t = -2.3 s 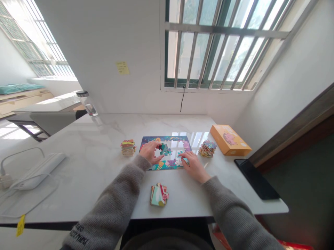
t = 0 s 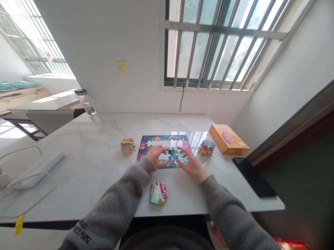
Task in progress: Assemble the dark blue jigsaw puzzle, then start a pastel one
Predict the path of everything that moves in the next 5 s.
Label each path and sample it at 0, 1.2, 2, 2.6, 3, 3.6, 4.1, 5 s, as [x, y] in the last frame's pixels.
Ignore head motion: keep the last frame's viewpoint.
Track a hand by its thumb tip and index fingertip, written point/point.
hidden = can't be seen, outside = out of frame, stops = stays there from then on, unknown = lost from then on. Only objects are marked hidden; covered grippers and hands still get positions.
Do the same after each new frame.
teal and dark blue puzzle piece: [174, 154] [172, 141] [173, 143] [173, 143] [173, 143] [174, 144] [172, 150] [172, 151]
left hand: [167, 160]/[169, 151] [163, 158]/[166, 152] [163, 159]/[166, 153] [163, 156]/[165, 153] [168, 146]/[170, 142] [172, 147]/[173, 142] [171, 157]/[174, 153] [172, 154]/[174, 151]
right hand: [178, 160]/[177, 148] [175, 145]/[173, 143] [183, 154]/[177, 151] stops

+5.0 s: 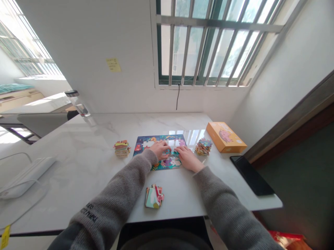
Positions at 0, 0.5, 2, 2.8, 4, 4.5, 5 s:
left hand: [168, 155]/[170, 152] [168, 159]/[171, 157] [159, 153]/[162, 148] [161, 155]/[164, 146] [159, 155]/[161, 150] stops
right hand: [179, 154]/[174, 150] [179, 155]/[174, 150] [174, 152]/[172, 145] [174, 153]/[172, 146] [168, 152]/[164, 149] [167, 149]/[164, 143] [172, 148]/[168, 144]

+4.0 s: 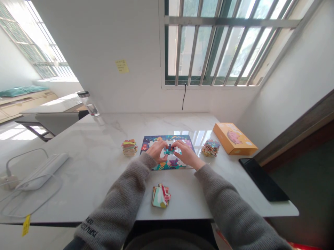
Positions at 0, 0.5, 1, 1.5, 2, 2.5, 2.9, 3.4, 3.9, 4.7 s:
blue patterned puzzle piece: [171, 148] [172, 146] [173, 147] [170, 148] [165, 153] [165, 152] [166, 147] [172, 147] stops
dark red and navy puzzle piece: hidden hidden hidden hidden hidden hidden hidden [212, 144] [215, 145] [168, 152]
left hand: [165, 155]/[168, 150] [166, 154]/[168, 151] [165, 154]/[167, 151] [160, 151]/[162, 151] [159, 150]/[162, 150] [165, 160]/[166, 151] [162, 157]/[163, 153] [161, 154]/[162, 151] [163, 153]/[166, 151] [164, 160]/[167, 150]
right hand: [174, 152]/[171, 149] [174, 149]/[171, 143] [178, 148]/[174, 144] [175, 149]/[171, 146] [168, 153]/[165, 152] [172, 150]/[168, 149] [171, 149]/[171, 149] [184, 150]/[179, 148] [215, 147]/[214, 144] [171, 157]/[169, 149]

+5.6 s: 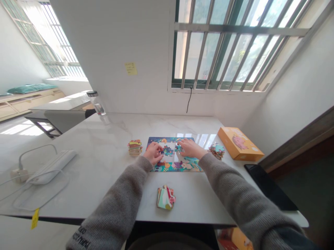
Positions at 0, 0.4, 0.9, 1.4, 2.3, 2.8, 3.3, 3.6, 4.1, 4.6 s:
teal and dark blue puzzle piece: [178, 148] [178, 164] [175, 165] stops
dark red and navy puzzle piece: [160, 150] [159, 150] [157, 149] [156, 145] [167, 149] [174, 157] [173, 156] [173, 155] [171, 153] [164, 145]
left hand: [162, 155]/[162, 152] [160, 154]/[160, 151] [159, 154]/[159, 148] [159, 150]/[155, 143] [165, 156]/[165, 149] [169, 160]/[172, 154] [168, 159]/[171, 151] [168, 159]/[170, 156] [167, 158]/[168, 155] [155, 156]/[156, 147]
right hand: [182, 152]/[178, 146] [183, 168]/[179, 161] [173, 156]/[172, 150] [176, 154]/[174, 150] [170, 149]/[171, 146] [174, 151]/[174, 148] [175, 152]/[173, 151] [176, 152]/[173, 151] [175, 158]/[172, 151] [167, 150]/[164, 145]

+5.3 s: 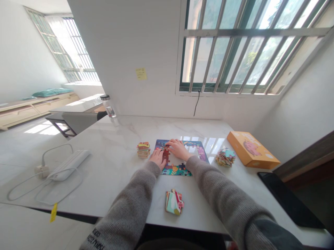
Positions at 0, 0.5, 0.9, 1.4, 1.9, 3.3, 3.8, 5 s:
teal and dark blue puzzle piece: [182, 167] [182, 167] [182, 167] [182, 167] [182, 167] [188, 172] [190, 184] [192, 188]
light turquoise puzzle piece: [228, 153] [228, 153] [228, 153] [230, 153] [230, 153] [176, 159] [178, 161] [195, 161]
left hand: [164, 160]/[164, 151] [165, 159]/[166, 151] [165, 159]/[166, 152] [165, 160]/[166, 152] [165, 160]/[165, 152] [176, 164]/[173, 157] [176, 166]/[176, 157] [177, 166]/[179, 163]
right hand: [168, 148]/[165, 145] [168, 150]/[164, 148] [178, 155]/[171, 152] [228, 152]/[229, 150] [229, 153]/[232, 152] [188, 178]/[185, 175] [196, 190]/[190, 184] [194, 163]/[192, 157]

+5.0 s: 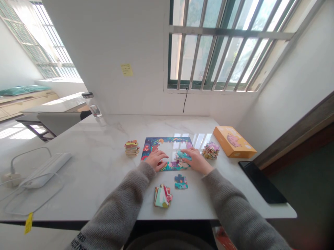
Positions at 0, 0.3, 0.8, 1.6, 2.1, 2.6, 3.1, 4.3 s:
light turquoise puzzle piece: [183, 156] [180, 158] [172, 159] [178, 157] stops
left hand: [166, 162]/[168, 159] [166, 163]/[168, 161] [164, 161]/[166, 161] [166, 163]/[169, 162] [173, 163]/[176, 161] [172, 163]/[176, 160] [173, 165]/[178, 161] [169, 160]/[172, 157]
right hand: [183, 158]/[180, 152] [181, 161]/[177, 156] [173, 162]/[170, 159] [182, 160]/[179, 158] [185, 161]/[180, 160] [183, 162]/[179, 159] [184, 163]/[178, 160] [213, 148]/[214, 147]

